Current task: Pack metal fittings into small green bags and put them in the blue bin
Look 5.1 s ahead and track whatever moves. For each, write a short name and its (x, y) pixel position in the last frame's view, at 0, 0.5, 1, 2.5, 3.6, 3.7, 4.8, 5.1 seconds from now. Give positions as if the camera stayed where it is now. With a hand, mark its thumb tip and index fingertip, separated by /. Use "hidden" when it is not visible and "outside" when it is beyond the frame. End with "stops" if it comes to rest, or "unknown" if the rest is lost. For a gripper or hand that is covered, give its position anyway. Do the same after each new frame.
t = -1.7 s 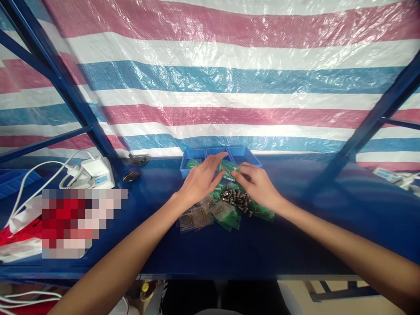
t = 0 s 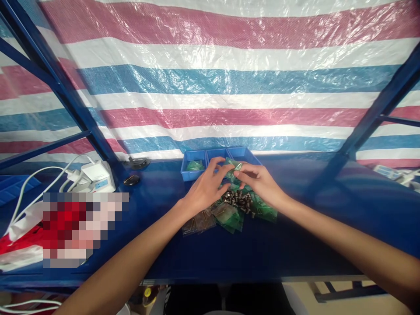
small green bag: (232, 171) (210, 156) hidden (193, 166) (193, 166) (193, 166) (193, 166) hidden
small green bag: hidden hidden hidden (231, 179) (229, 171) (229, 172) (224, 165) (207, 153)
left hand: (229, 183)/(234, 168) (201, 160)/(208, 157) (198, 166)/(203, 170) (226, 182)/(230, 175) (224, 180)/(230, 171) (224, 177)/(229, 171) (221, 169)/(222, 156) (202, 154)/(203, 147)
right hand: (233, 172)/(235, 182) (235, 171)/(230, 166) (241, 181)/(237, 181) (233, 172)/(233, 170) (232, 174)/(230, 163) (232, 173)/(229, 165) (233, 176)/(229, 174) (232, 177)/(227, 172)

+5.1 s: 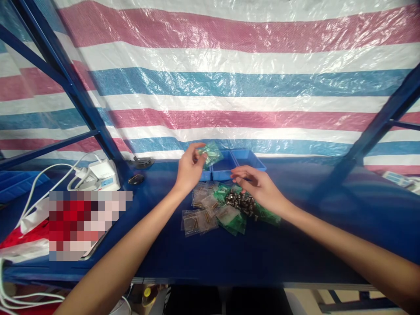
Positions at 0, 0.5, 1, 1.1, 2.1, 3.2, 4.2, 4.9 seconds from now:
small green bag: (211, 154) (202, 165) stops
left hand: (206, 155)/(207, 148) (196, 159)/(200, 156) (227, 189)/(228, 188) (227, 190)/(228, 187) (228, 190)/(228, 190) (235, 185)/(228, 186) (234, 180)/(236, 177) (233, 182)/(230, 180)
right hand: (236, 178)/(231, 174) (244, 183)/(240, 186) (240, 189)/(236, 189) (241, 189)/(237, 190) (240, 192)/(237, 198) (232, 180)/(233, 185) (233, 180)/(235, 188) (237, 178)/(235, 183)

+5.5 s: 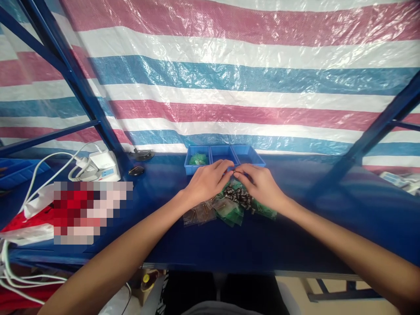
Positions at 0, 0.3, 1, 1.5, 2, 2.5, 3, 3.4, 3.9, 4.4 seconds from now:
small metal fitting: (233, 170) (233, 174) hidden hidden hidden (226, 162) hidden hidden hidden hidden
left hand: (232, 173)/(233, 168) (235, 176)/(231, 175) (233, 174)/(228, 178) (212, 163)/(213, 161) (215, 165)/(218, 165) (219, 174)/(223, 174) (218, 184)/(223, 182) (221, 173)/(232, 169) (222, 175)/(228, 168) (223, 169)/(229, 163)
right hand: (236, 173)/(234, 178) (236, 172)/(235, 179) (235, 173)/(233, 176) (234, 158)/(232, 155) (241, 165)/(238, 165) (239, 174)/(232, 176) (230, 181)/(227, 184) (229, 177)/(226, 173) (231, 168)/(232, 175) (233, 165)/(228, 172)

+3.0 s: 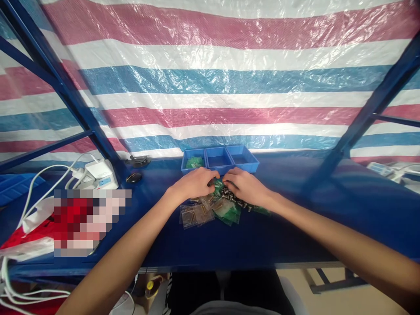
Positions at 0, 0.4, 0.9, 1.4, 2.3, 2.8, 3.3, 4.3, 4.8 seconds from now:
small clear bag: hidden (221, 174) (223, 174) (224, 169) (224, 169) (235, 157) (236, 157) (238, 159) hidden
small green bag: hidden hidden hidden hidden hidden (221, 185) (221, 185) (220, 173) (224, 168)
left hand: (214, 186)/(219, 183) (216, 175)/(226, 171) (218, 177)/(222, 169) (218, 171)/(224, 165) (220, 171)/(221, 172) (219, 173)/(221, 173) (221, 180)/(221, 177) (214, 173)/(225, 165) (223, 172)/(224, 162)
right hand: (226, 182)/(223, 185) (225, 178)/(222, 175) (225, 169)/(227, 176) (227, 166)/(223, 174) (227, 169)/(226, 172) (238, 154)/(241, 153) (234, 168)/(230, 171) (224, 177)/(225, 179) (226, 167)/(234, 177)

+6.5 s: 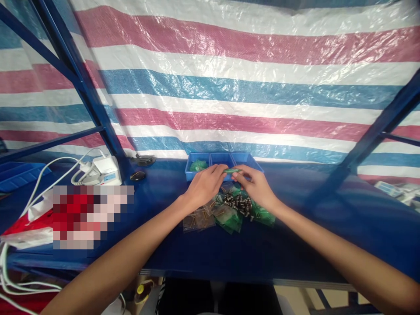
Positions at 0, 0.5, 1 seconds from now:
small green bag: (230, 171) (230, 173) (220, 161)
left hand: (225, 174)/(228, 169) (224, 183)/(233, 168) (221, 168)/(218, 154)
right hand: (232, 173)/(229, 173) (230, 175)/(232, 183) (228, 178)/(227, 169)

